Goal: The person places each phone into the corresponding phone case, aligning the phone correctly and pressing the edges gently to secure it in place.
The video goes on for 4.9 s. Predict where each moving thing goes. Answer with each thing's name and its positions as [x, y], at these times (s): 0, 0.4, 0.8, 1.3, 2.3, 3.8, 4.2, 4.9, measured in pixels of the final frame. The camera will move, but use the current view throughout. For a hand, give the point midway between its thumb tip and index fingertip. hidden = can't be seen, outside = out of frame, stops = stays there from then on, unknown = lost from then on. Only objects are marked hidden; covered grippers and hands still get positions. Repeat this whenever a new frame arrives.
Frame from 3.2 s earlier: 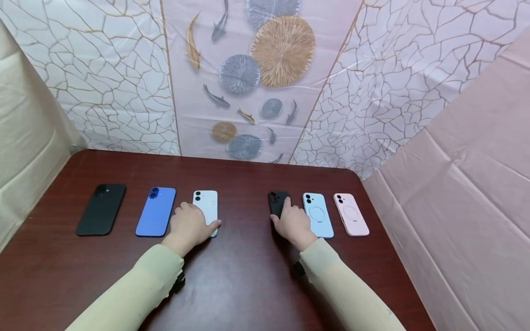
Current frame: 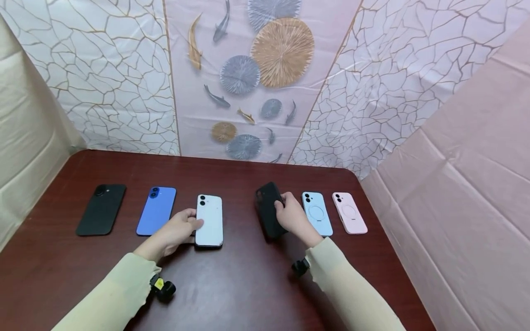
black phone case: [272, 211] [249, 209] [238, 211] [236, 212] [229, 219] [228, 222] [229, 225] [229, 227]
left hand: [210, 216] [211, 215] [219, 215] [225, 214] stops
right hand: [281, 200] [261, 199] [250, 202] [251, 203] [246, 206] [245, 208] [247, 202] [246, 201]

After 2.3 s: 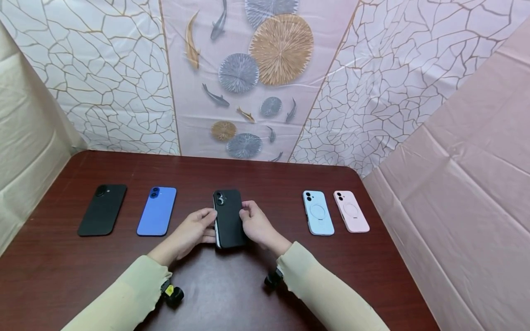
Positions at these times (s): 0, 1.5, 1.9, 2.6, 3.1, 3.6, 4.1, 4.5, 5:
black phone case: [229, 219] [228, 222] [229, 225] [229, 226] [229, 227] [228, 230] stops

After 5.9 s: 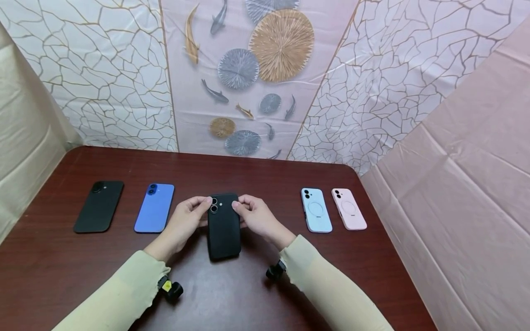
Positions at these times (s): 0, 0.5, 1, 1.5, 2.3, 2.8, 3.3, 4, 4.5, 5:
black phone case: [224, 226] [226, 226] [227, 223] [231, 216] [233, 210] [234, 210] [236, 206] [235, 208] [233, 210] [234, 213]
left hand: [220, 199] [221, 199] [227, 208] [231, 212] [232, 221] stops
right hand: [238, 206] [239, 206] [242, 203] [247, 196] [252, 193] [255, 192] [257, 191] [256, 192] stops

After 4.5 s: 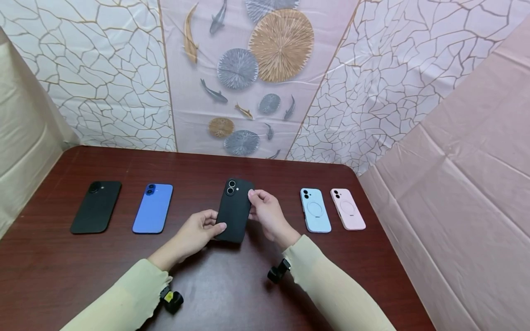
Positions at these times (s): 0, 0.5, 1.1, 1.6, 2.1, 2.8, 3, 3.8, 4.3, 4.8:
black phone case: [233, 211] [233, 213] [232, 218] [231, 221] [225, 209] [221, 203] [221, 205] [224, 215] stops
left hand: [232, 222] [233, 224] [232, 223] [232, 223] [225, 212] [222, 207] [222, 208] [223, 213] [221, 208] [217, 211]
right hand: [253, 194] [252, 195] [248, 196] [249, 195] [240, 209] [237, 218] [237, 219] [240, 213] [239, 210] [238, 209]

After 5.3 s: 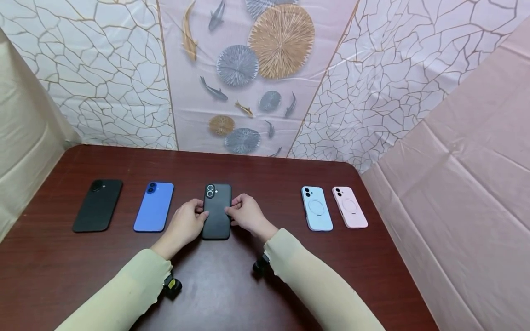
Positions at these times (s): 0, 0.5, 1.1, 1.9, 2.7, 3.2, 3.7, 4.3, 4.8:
left hand: [212, 207] [213, 210] [215, 207] [216, 207] [175, 201] [164, 203] [161, 207] [161, 206] [167, 211]
right hand: [234, 207] [234, 210] [235, 207] [234, 204] [297, 196] [319, 199] [319, 202] [317, 206] [317, 206]

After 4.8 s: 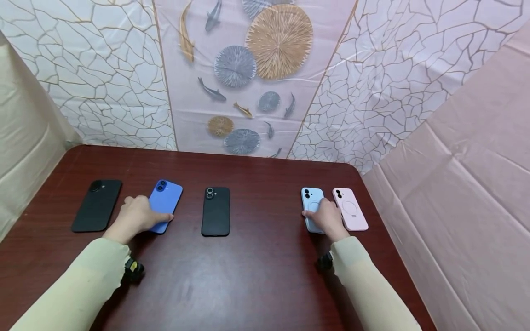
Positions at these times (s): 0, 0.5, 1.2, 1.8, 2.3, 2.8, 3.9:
blue phone: [161, 206] [165, 208] [168, 212] [172, 207] [181, 208] [198, 214] [213, 216]
light blue phone case: [316, 210] [315, 209] [313, 207] [299, 207] [271, 210] [250, 211] [234, 215]
left hand: [165, 211] [168, 210] [172, 206] [174, 204] [182, 206] [198, 212] [215, 215]
right hand: [316, 208] [317, 204] [327, 196] [311, 197] [284, 198] [263, 199] [246, 206]

